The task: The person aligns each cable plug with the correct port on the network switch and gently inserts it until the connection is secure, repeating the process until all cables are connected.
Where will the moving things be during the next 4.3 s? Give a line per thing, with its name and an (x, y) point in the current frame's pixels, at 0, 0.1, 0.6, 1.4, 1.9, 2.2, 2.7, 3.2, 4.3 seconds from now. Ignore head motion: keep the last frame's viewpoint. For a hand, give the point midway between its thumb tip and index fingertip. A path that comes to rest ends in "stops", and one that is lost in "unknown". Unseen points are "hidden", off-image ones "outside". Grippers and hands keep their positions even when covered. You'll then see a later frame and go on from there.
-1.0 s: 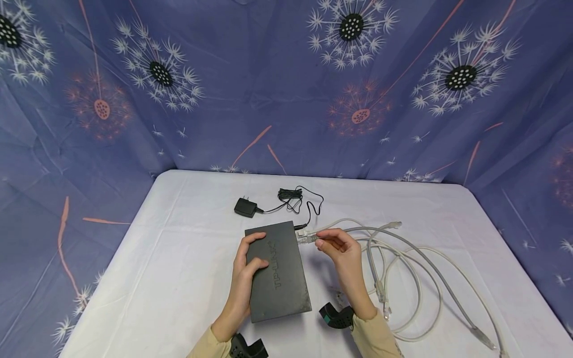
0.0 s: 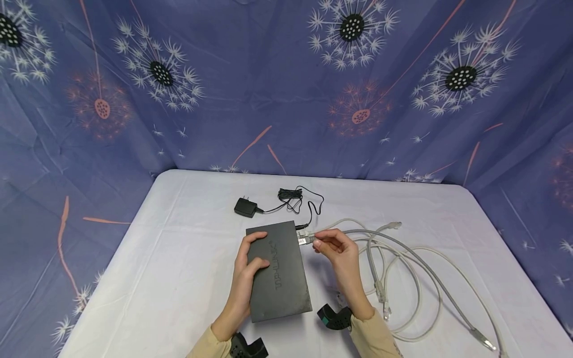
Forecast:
right hand: (320, 240) (320, 240) (320, 240) (319, 238) (319, 234) (320, 233) (323, 232) (334, 239) (342, 247)

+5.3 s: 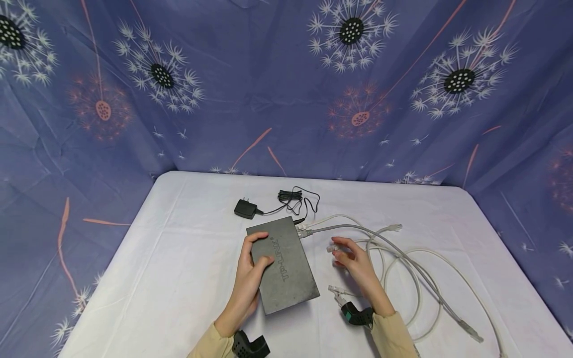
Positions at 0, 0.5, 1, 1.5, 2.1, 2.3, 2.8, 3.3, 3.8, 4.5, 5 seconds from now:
white ethernet cable: (419, 290) (418, 290) (414, 290) (412, 290) (412, 291) (411, 291) (406, 290) stops
right hand: (339, 247) (340, 249) (342, 250) (339, 250) (337, 249) (335, 247) (327, 246) (321, 246) stops

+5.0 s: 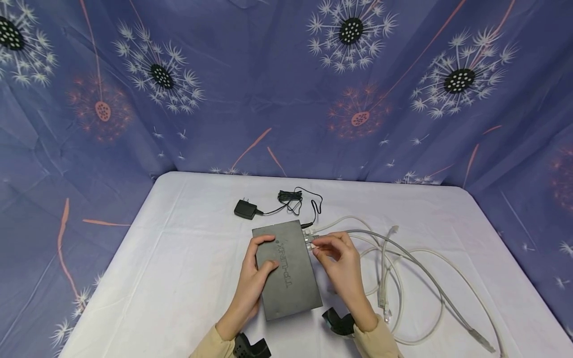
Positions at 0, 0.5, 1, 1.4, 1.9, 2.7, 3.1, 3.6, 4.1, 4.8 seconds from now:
right hand: (319, 249) (319, 248) (318, 249) (317, 247) (319, 248) (334, 253) (352, 256) (374, 264) (387, 275) (385, 287)

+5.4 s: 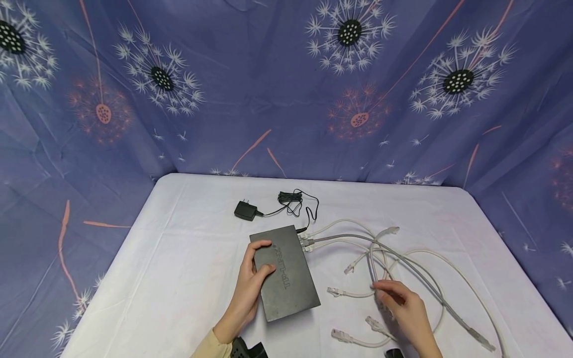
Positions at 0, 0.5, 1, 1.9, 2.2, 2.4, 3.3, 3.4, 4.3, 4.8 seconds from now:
short light gray ethernet cable: (369, 257) (365, 253) (363, 244) (358, 237) (355, 238) (354, 238) (360, 238) stops
right hand: (382, 287) (374, 280) (360, 270) (343, 265) (341, 263) (338, 260) (325, 259) stops

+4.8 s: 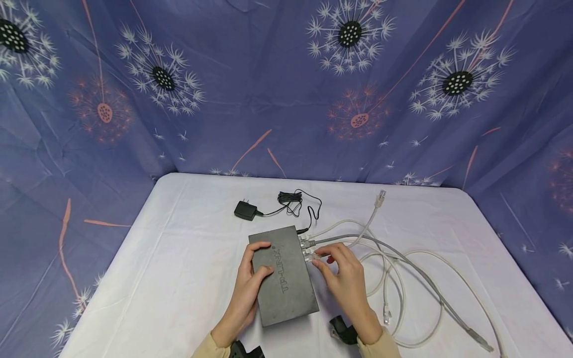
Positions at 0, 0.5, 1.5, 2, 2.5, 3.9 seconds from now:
right hand: (320, 259) (322, 257) (321, 258) (320, 257) (320, 256) (343, 257)

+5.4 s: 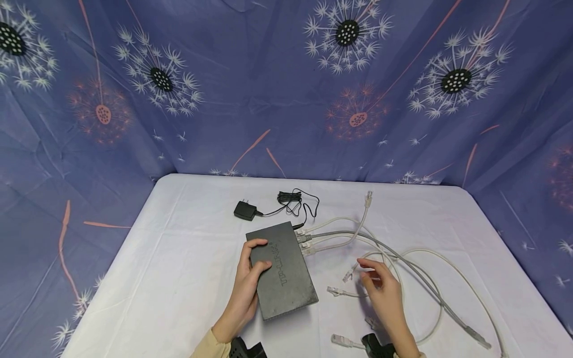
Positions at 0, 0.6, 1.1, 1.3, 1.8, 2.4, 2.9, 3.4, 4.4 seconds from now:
white ethernet cable: (441, 303) (441, 303) (441, 303) (441, 303) (439, 305) (436, 305) (434, 307) (429, 314) (427, 315)
right hand: (367, 268) (362, 271) (359, 272) (360, 278) (359, 279) (360, 272) (366, 264) (370, 260) (365, 257)

